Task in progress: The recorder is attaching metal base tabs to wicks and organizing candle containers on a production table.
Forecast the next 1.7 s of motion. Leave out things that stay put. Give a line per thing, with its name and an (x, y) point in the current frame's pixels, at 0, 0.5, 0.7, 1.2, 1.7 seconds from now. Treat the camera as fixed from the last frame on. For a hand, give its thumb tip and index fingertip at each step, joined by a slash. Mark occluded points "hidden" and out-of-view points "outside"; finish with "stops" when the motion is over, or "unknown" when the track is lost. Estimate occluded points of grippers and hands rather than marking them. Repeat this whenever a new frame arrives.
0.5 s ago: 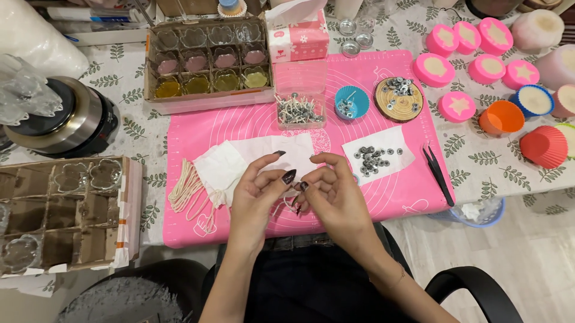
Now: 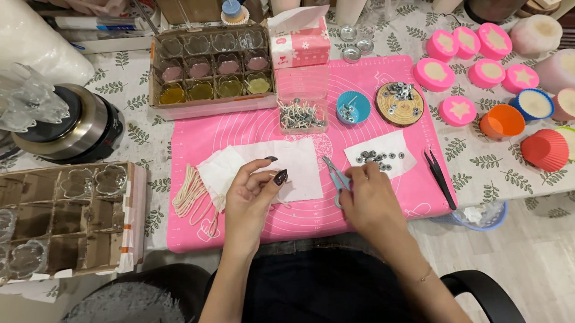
light blue scissors: (340, 180) (338, 180) (337, 181) (300, 209) (299, 202)
left hand: (279, 180)/(271, 162) (271, 176)/(264, 161) (266, 176)/(261, 161) (270, 173)/(263, 160) (270, 172)/(261, 161)
right hand: (347, 190)/(351, 174) (346, 194)/(352, 179) (341, 195)/(340, 174) (308, 217)/(297, 203) (307, 210)/(282, 200)

